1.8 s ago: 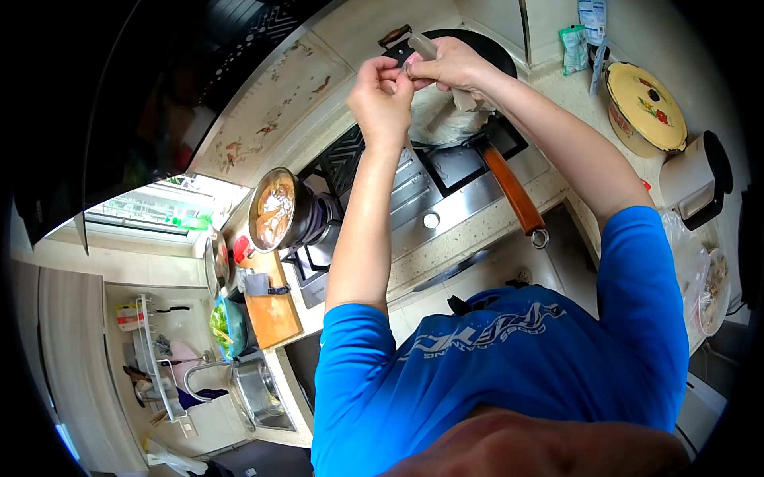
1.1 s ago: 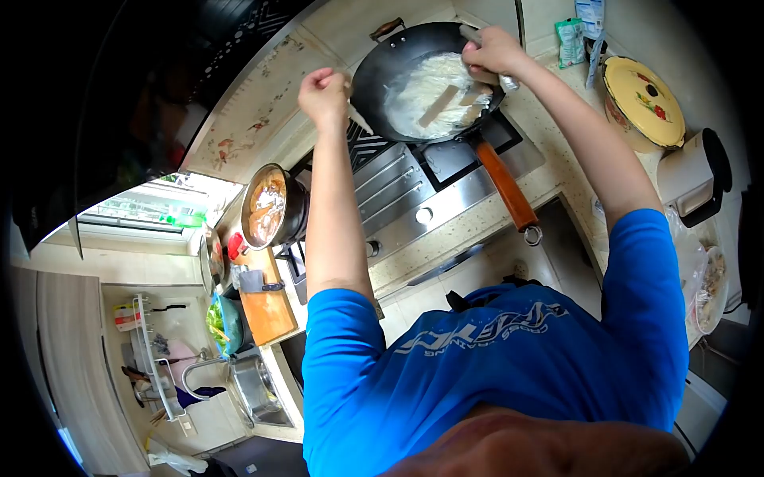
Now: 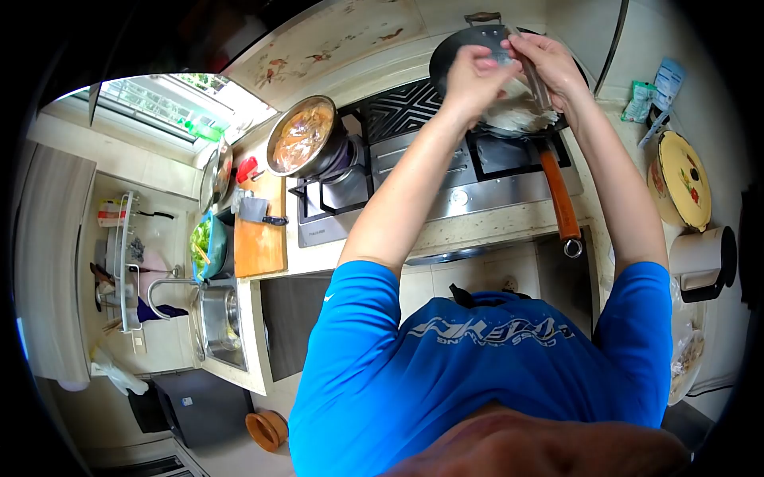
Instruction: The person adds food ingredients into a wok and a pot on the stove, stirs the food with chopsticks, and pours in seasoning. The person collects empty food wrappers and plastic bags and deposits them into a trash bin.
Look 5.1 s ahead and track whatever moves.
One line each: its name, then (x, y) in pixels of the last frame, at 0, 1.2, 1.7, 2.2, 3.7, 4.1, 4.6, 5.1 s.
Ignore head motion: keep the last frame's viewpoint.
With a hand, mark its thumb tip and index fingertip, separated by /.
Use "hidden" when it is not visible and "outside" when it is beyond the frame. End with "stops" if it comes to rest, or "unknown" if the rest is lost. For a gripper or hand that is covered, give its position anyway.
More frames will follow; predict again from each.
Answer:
bunch of translucent wide noodles: (529, 73) (494, 59) (497, 63) (499, 65) (529, 58) (523, 57) (520, 55) (516, 57)
left hand: (512, 67)/(490, 54) (499, 62)/(494, 69) (489, 45)/(491, 44) (497, 59)/(494, 46) (534, 69)/(521, 58) (526, 74)/(516, 61) (522, 74)/(515, 69) (516, 76)/(506, 68)
right hand: (510, 40)/(502, 44) (533, 66)/(536, 64) (506, 73)/(506, 77) (507, 82)/(513, 91) (532, 61)/(525, 68) (528, 65)/(521, 65) (526, 67)/(519, 68) (526, 70)/(521, 73)

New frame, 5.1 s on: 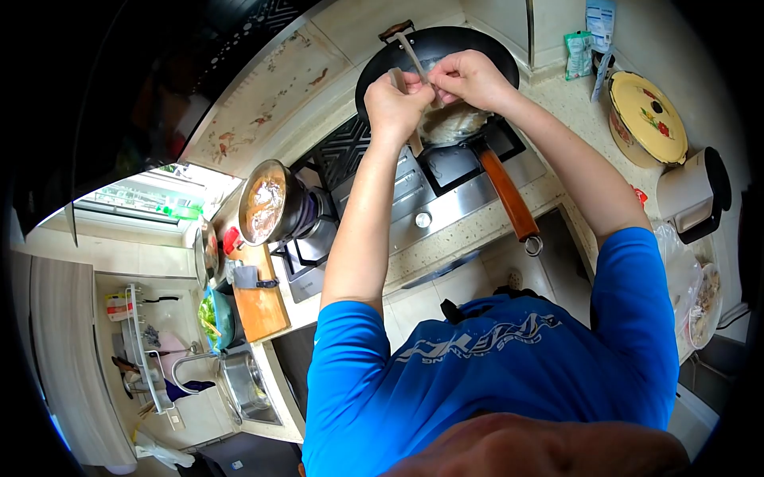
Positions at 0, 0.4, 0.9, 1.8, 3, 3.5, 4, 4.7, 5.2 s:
bunch of translucent wide noodles: (420, 69) (419, 68) (423, 67) (421, 74) (411, 67) (412, 65) (407, 72) stops
left hand: (427, 89)/(416, 84) (427, 89)/(416, 83) (427, 85)/(419, 79) (421, 86)/(413, 88) (396, 69)/(407, 67) (402, 73)/(403, 63) (391, 79)/(395, 65) (397, 78)/(394, 58) (397, 75)/(398, 61)
right hand: (433, 79)/(431, 84) (431, 82)/(431, 82) (436, 78)/(438, 72) (439, 81)/(442, 75) (425, 75)/(424, 90) (425, 71)/(416, 71) (415, 83)/(403, 65) (418, 81)/(405, 71) (420, 83)/(406, 73)

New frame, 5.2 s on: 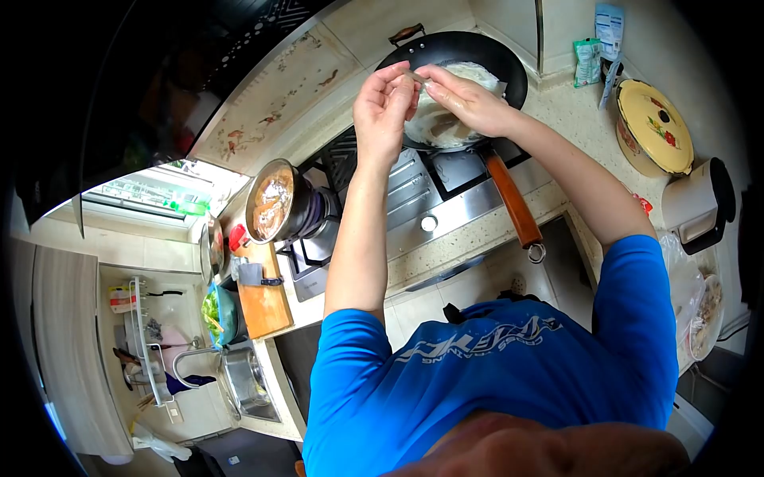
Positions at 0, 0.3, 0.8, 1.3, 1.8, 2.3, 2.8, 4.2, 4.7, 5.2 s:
bunch of translucent wide noodles: (415, 78) (413, 79) (412, 83) (434, 80) (454, 98) hidden hidden hidden hidden hidden
pair of wooden chopsticks: hidden hidden hidden hidden hidden (214, 320) (214, 320) (342, 205) (493, 87) (475, 68)
left hand: (406, 80)/(408, 66) (401, 83)/(406, 67) (406, 88)/(400, 81) (383, 96)/(377, 94) (405, 97)/(402, 91) (380, 254)/(389, 258) (270, 343)/(277, 338) (267, 353)/(279, 352) (286, 362)/(291, 360) (328, 370)/(332, 369)
right hand: (429, 88)/(415, 78) (426, 89)/(413, 78) (421, 90)/(412, 75) (468, 47)/(461, 44) (466, 57)/(458, 46) (492, 98)/(481, 88) (380, 303)/(376, 280) (253, 322)/(261, 313) (460, 94)/(468, 95) (470, 58)/(475, 60)

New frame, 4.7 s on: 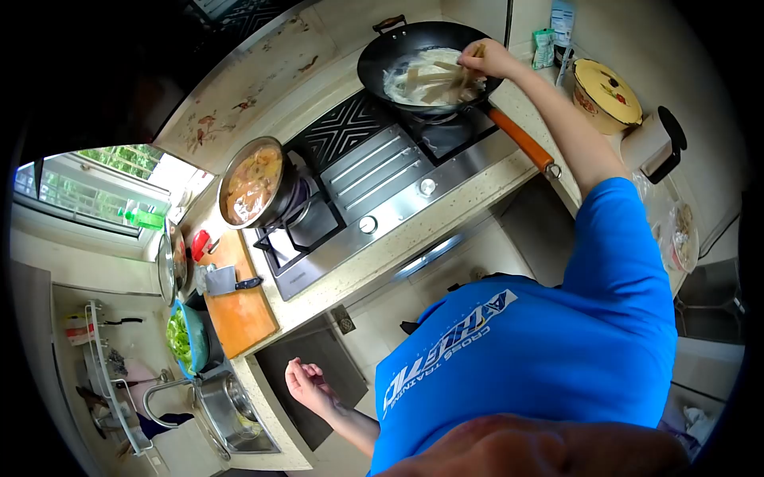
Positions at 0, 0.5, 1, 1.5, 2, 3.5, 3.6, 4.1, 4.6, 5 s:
pair of wooden chopsticks: (468, 69) (445, 58) (446, 73) (459, 63) (462, 58) (451, 61) (452, 65) (445, 53) (527, 72) (672, 204)
left hand: (292, 363)/(297, 360) (351, 357)/(354, 356) (345, 330)/(347, 333) (339, 323)/(341, 327) (342, 328)/(345, 332) (350, 333)/(354, 338) (351, 331)/(353, 334) (351, 322)/(353, 328) (365, 259)/(369, 270) (450, 265)/(453, 259)
right hand: (460, 60)/(465, 63) (461, 36)/(463, 40) (452, 58)/(453, 62) (468, 46)/(470, 45) (463, 38)/(464, 43) (457, 45)/(457, 46) (450, 56)/(450, 55) (460, 44)/(462, 47) (588, 72)/(574, 73) (697, 237)/(689, 229)

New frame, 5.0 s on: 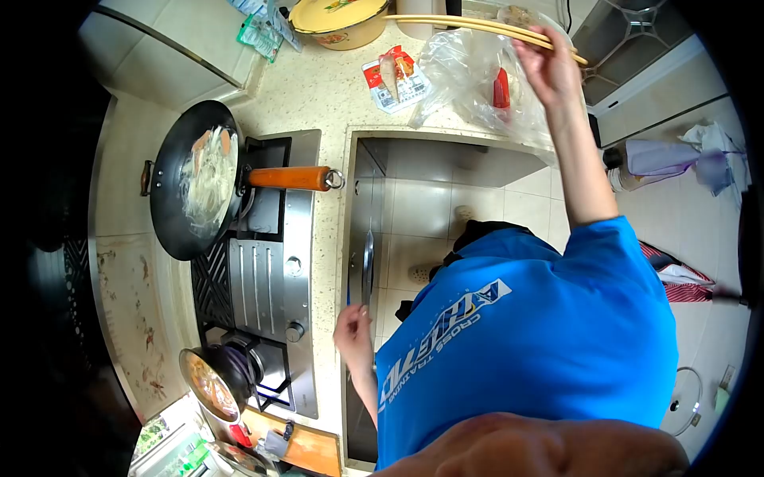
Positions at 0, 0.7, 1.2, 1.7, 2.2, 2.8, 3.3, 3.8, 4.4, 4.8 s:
pair of wooden chopsticks: (492, 26) (579, 71) (591, 108) (549, 92) (642, 43) hidden hidden hidden (668, 25) (631, 70)
red-wrapped sausage: (501, 88) (510, 74) (509, 67) (524, 9) hidden hidden hidden hidden hidden hidden
clear plastic bag: (482, 86) (482, 86) (508, 88) (493, 100) (504, 97) stops
left hand: (362, 313)/(359, 306) (516, 91)/(506, 82) (514, 82)/(501, 77) (528, 18)/outside unknown
right hand: (549, 31)/(533, 33) (610, 58)/(603, 64) (554, 72)/(536, 59) (529, 49)/(518, 54) outside unknown

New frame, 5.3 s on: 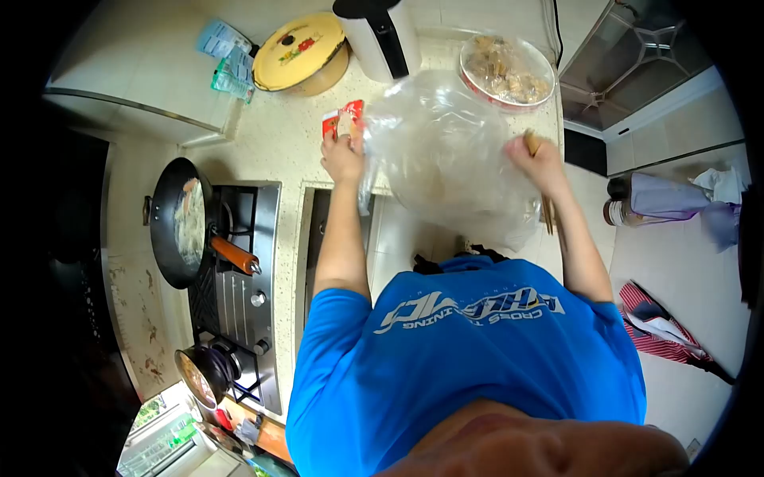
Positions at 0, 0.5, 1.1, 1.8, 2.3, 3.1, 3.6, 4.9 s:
pair of wooden chopsticks: (542, 185) (593, 111) (617, 226) (600, 263) (451, 144) (367, 139) (398, 151) (415, 155)
clear plastic bag: (451, 155) (468, 142) (523, 167) (530, 216) (449, 155) (427, 156) stops
red and white food packet: (344, 124) (334, 127) (360, 144) (354, 151) (336, 191) (343, 161) (344, 138) (307, 151)
translucent wide noodle strip: (344, 124) hidden hidden hidden (335, 200) (356, 144) (342, 148) (358, 127)
left hand: (359, 141)/(343, 138) (332, 129)/(329, 147) (360, 151)/(336, 137) (327, 147)/(347, 136) (323, 206)/(319, 198) (335, 164)/(339, 160) (326, 141)/(329, 141) (338, 156)/(336, 142)
right hand: (511, 149)/(515, 149) (579, 104)/(565, 105) (650, 178)/(633, 156) (586, 254)/(582, 241) (409, 133)/(413, 139) (350, 165)/(361, 154) (351, 139)/(350, 132) (367, 100)/(369, 108)

